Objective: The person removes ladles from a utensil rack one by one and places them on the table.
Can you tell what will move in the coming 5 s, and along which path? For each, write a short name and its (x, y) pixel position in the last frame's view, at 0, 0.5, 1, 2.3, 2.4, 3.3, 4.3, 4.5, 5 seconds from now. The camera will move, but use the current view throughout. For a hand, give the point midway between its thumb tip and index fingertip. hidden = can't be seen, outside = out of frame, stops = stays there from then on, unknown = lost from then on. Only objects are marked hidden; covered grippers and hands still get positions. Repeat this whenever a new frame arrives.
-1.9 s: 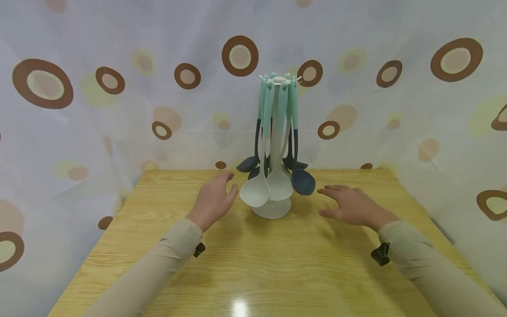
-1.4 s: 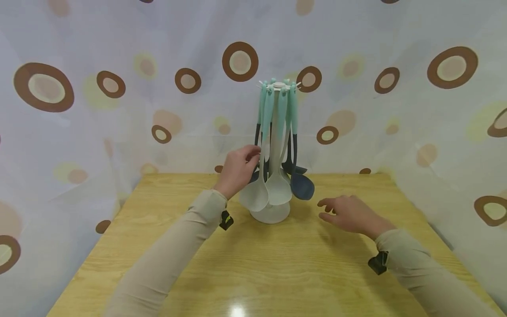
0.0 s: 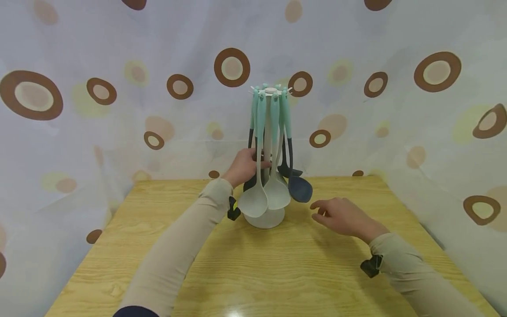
black ladle with mint handle: (291, 152) (291, 152) (291, 152) (289, 153) (290, 154) (323, 161) (342, 188) (346, 193) (352, 210)
right hand: (315, 211) (315, 200) (314, 190) (291, 169) (291, 167) (323, 174) (342, 194) (346, 198) (354, 209)

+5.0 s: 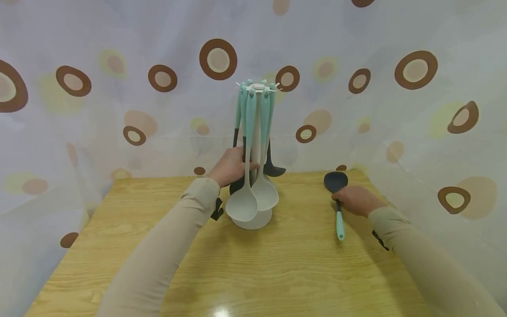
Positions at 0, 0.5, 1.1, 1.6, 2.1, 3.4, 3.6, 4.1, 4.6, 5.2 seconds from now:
black ladle with mint handle: (337, 203) (338, 212) (342, 213) (351, 209) (356, 205) stops
right hand: (339, 203) (338, 207) (344, 212) (352, 209) (357, 205) (311, 188) (296, 185) (271, 179) (268, 175) (274, 175)

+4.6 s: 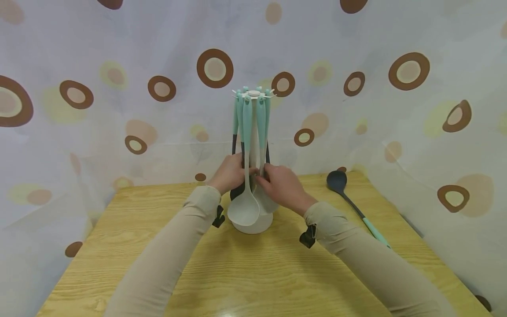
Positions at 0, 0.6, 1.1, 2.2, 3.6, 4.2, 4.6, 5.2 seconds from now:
white ladle with mint handle: (262, 159) (269, 159) (293, 167) (322, 206) (320, 224) (326, 217) (329, 214) (328, 213)
right hand: (266, 178) (272, 179) (292, 184) (319, 202) (322, 220) (327, 214) (327, 208) (328, 203)

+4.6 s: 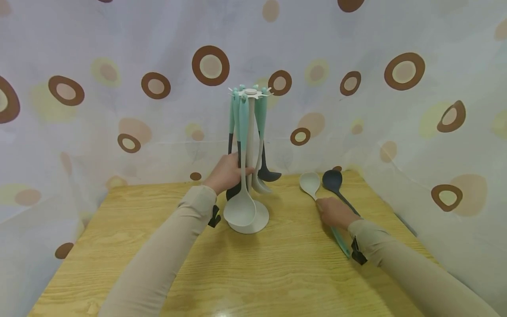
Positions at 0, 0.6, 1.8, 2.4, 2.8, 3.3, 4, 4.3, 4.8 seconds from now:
white ladle with mint handle: (325, 214) (325, 212) (317, 185) stops
white ladle with mint handle: (243, 165) (243, 165) (243, 165) (243, 165) (264, 165) (264, 165) (268, 164) (265, 163) (275, 155)
right hand: (323, 208) (324, 202) (265, 184) (268, 182) (269, 182) (267, 183) (268, 181) (266, 180) (275, 172)

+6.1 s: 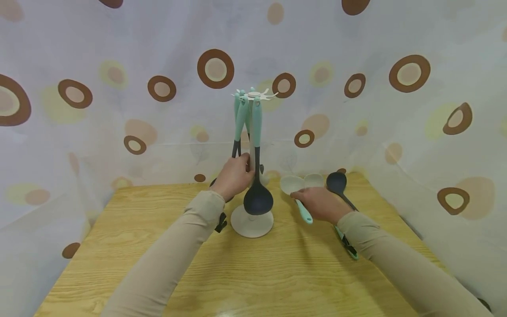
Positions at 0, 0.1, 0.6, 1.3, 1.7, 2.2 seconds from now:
white ladle with mint handle: (298, 199) (298, 200) (301, 204) (306, 218) stops
right hand: (300, 197) (300, 198) (301, 201) (307, 206) (301, 202) (279, 191)

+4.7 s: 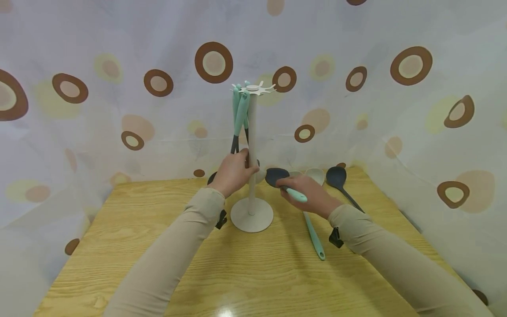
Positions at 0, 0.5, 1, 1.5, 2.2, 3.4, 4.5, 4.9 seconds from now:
black ladle with mint handle: (286, 187) (281, 201) (278, 203) (281, 208) (280, 219) stops
black ladle with mint handle: (234, 145) (234, 145) (234, 145) (234, 145) (234, 145) (234, 145) (239, 154) (241, 155)
left hand: (262, 166) (262, 166) (262, 166) (262, 166) (262, 166) (261, 168) (246, 167) (249, 165)
right hand: (282, 188) (281, 196) (279, 200) (281, 202) (279, 202) (260, 183) stops

